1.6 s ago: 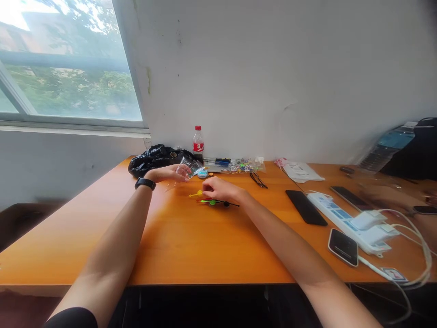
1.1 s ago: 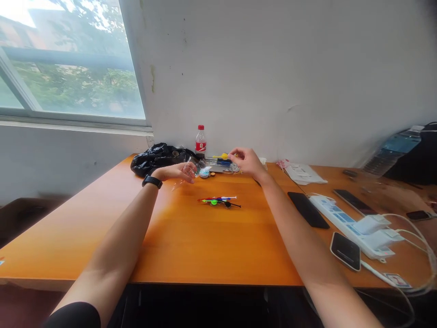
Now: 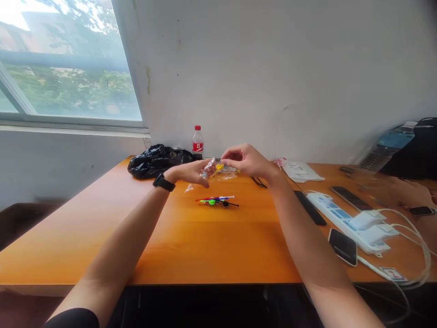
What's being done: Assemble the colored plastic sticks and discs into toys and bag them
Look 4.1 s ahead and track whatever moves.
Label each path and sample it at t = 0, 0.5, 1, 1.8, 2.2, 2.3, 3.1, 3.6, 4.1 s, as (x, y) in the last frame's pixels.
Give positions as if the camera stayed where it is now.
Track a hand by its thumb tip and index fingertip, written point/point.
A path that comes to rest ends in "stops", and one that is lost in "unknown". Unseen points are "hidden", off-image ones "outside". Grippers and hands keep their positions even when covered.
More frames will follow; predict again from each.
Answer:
clear plastic bag: (208, 170) (208, 169) (198, 168) (198, 167) (204, 168) (205, 168) (209, 168) (208, 169) (212, 173)
yellow stick-and-disc toy: (219, 167) hidden hidden hidden hidden hidden hidden hidden (211, 179)
white stick-and-disc toy: (222, 198) (222, 198) (223, 198) (229, 147) (217, 159) (220, 152) (211, 166) (209, 169) (207, 172)
right hand: (221, 162)/(223, 165) (225, 158)/(226, 163) (233, 201)/(234, 198) (240, 146)/(241, 150) (227, 154)/(229, 158) (232, 148)/(233, 153) (220, 161)/(218, 165) (219, 170)/(220, 172) (228, 146)/(223, 151)

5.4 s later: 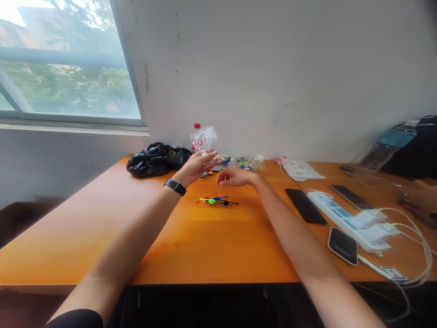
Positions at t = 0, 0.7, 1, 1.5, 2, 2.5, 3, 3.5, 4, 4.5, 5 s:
clear plastic bag: (206, 144) (208, 147) (210, 158) (213, 167) (217, 168) (219, 167) (219, 164) (223, 168) stops
yellow stick-and-disc toy: hidden hidden (205, 173) (203, 183) hidden hidden hidden hidden hidden hidden hidden
red stick-and-disc toy: (206, 198) (206, 185) (221, 172) (242, 148) (234, 151) (231, 158) (229, 160) (228, 171) (227, 180) (227, 180) (223, 182)
left hand: (217, 152)/(216, 152) (213, 149)/(213, 157) (211, 160)/(211, 168) (214, 175)/(213, 177) (218, 176)/(218, 175) (219, 178)/(223, 169) (222, 172)/(225, 161) (223, 177)/(227, 172) (224, 179)/(229, 173) (221, 183)/(223, 181) (223, 184)/(228, 178)
right hand: (219, 185)/(220, 184) (216, 186)/(216, 187) (226, 173)/(228, 175) (246, 144)/(248, 148) (241, 144)/(243, 151) (232, 149)/(241, 157) (229, 149)/(237, 156) (231, 163)/(237, 164) (231, 176)/(234, 175) (230, 158)/(227, 158) (229, 150)/(225, 151)

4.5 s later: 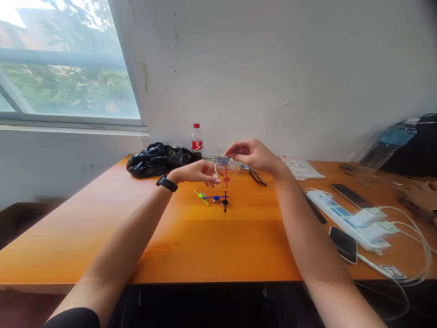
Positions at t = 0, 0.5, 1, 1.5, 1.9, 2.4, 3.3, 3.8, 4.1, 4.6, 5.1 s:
clear plastic bag: (223, 170) (221, 169) (209, 153) (210, 155) (207, 155) (206, 153) (220, 169) (221, 168) (220, 169) (220, 169) (218, 164)
red stick-and-disc toy: (226, 179) (222, 181) (212, 169) (212, 172) (208, 170) (212, 175) (218, 184) stops
blue stick-and-disc toy: (216, 198) (216, 198) (216, 198) (216, 198) (213, 198) (213, 181) (224, 159) (225, 161) (225, 164) (225, 176) (225, 174)
left hand: (220, 182)/(222, 180) (222, 184)/(227, 178) (215, 167)/(214, 166) (215, 169)/(215, 166) (211, 167)/(210, 163) (212, 168)/(211, 163) (219, 188)/(226, 176) (220, 186)/(225, 174) (220, 187)/(226, 175) (222, 182)/(225, 173) (222, 181)/(224, 180)
right hand: (229, 158)/(226, 158) (227, 150)/(224, 151) (229, 152)/(229, 151) (220, 201)/(221, 196) (215, 203)/(215, 198) (216, 186)/(213, 180) (227, 150)/(232, 149) (227, 151)/(228, 152) (225, 157)/(226, 158) (225, 159)/(227, 161) (225, 153)/(227, 158)

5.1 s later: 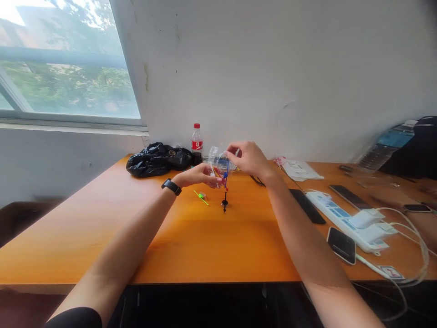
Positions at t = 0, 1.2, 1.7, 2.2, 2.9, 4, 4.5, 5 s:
clear plastic bag: (218, 165) (223, 169) (224, 172) (225, 175) (224, 175) (215, 169) (207, 172) (201, 180)
yellow stick-and-disc toy: (217, 175) (216, 178) (215, 181) (215, 184) hidden hidden hidden hidden
red stick-and-disc toy: (220, 183) (219, 187) (217, 190) (217, 193) (214, 193) (202, 183) (195, 184) (191, 190)
blue stick-and-disc toy: (225, 175) (224, 182) (223, 186) (223, 189) (222, 189) (210, 181) (203, 182) (200, 188)
left hand: (223, 182)/(224, 181) (219, 186)/(225, 179) (216, 191)/(224, 184) (216, 192)/(224, 186) (214, 191)/(223, 184) (206, 176)/(211, 173) (200, 178)/(201, 178) (197, 182)/(193, 183)
right hand: (226, 153)/(227, 158) (227, 150)/(229, 151) (226, 148)/(231, 155) (225, 150)/(230, 159) (227, 152)/(238, 162) (235, 168)/(240, 171) (235, 198)/(227, 191) (231, 205)/(228, 199)

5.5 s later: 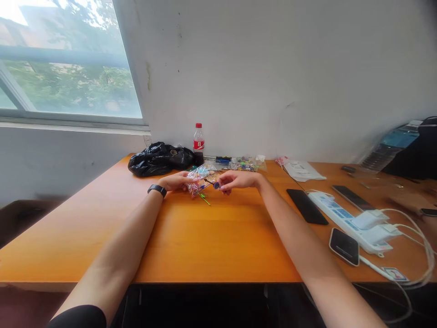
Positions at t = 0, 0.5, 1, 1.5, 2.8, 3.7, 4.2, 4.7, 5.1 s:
clear plastic bag: (201, 179) (204, 178) (207, 176) (205, 177) (203, 181) (203, 184) (208, 185) (235, 166) (221, 178)
red stick-and-disc toy: (193, 189) (194, 189) (196, 190) (195, 190) (192, 191) (191, 192) (207, 195) hidden hidden
blue stick-and-disc toy: (201, 187) (203, 187) (203, 187) (202, 188) (200, 191) (198, 194) (212, 194) (239, 174) (228, 191)
black stick-and-disc toy: (216, 185) (215, 166) (220, 165) (213, 171) (207, 186) (206, 190) (214, 187) (216, 182) (219, 178)
left hand: (198, 181)/(196, 182) (198, 184)/(198, 184) (199, 184)/(201, 182) (198, 185)/(201, 183) (195, 187)/(200, 185) (194, 185)/(201, 183) (198, 187)/(210, 187) (201, 170)/(203, 168) (209, 186)/(219, 173)
right hand: (221, 191)/(222, 190) (218, 167)/(217, 169) (225, 165)/(223, 166) (219, 166)/(214, 168) (219, 178)/(215, 181) (221, 187)/(223, 182) (223, 166)/(217, 170) (239, 156)/(232, 160) (230, 161)/(224, 166)

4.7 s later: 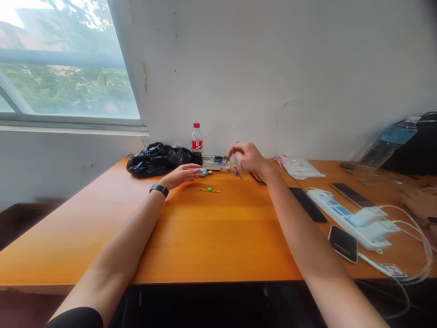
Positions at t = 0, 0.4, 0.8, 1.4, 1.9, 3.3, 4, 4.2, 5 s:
clear plastic bag: (233, 166) (219, 177) (218, 169) (193, 159) (210, 174) (220, 187) (218, 187) (218, 187) (220, 184)
red stick-and-disc toy: hidden hidden hidden hidden hidden (212, 202) (212, 201) (213, 201) (222, 195)
blue stick-and-disc toy: (237, 173) (226, 190) (224, 180) (199, 169) (211, 186) (216, 201) (216, 199) (217, 199) (226, 194)
black stick-and-disc toy: (214, 182) (216, 178) (218, 174) (211, 176) (205, 177) (214, 191) (213, 190) (214, 190) (220, 188)
green stick-and-disc toy: (210, 190) (210, 190) (210, 190) (212, 190) (239, 160) (224, 173) (222, 174) (221, 176) (224, 177)
left hand: (199, 170)/(202, 168) (207, 186)/(217, 173) (218, 179)/(220, 178) (195, 168)/(196, 166) (209, 183)/(210, 183) (213, 199)/(218, 196) (213, 197)/(221, 193) (213, 198)/(221, 193) (218, 196)/(224, 193)
right hand: (237, 155)/(230, 160) (228, 160)/(221, 166) (231, 144)/(228, 141) (213, 191)/(212, 191) (233, 158)/(236, 162) (225, 169)/(224, 171) (225, 170)/(221, 172) (224, 172)/(221, 173) (230, 170)/(222, 170)

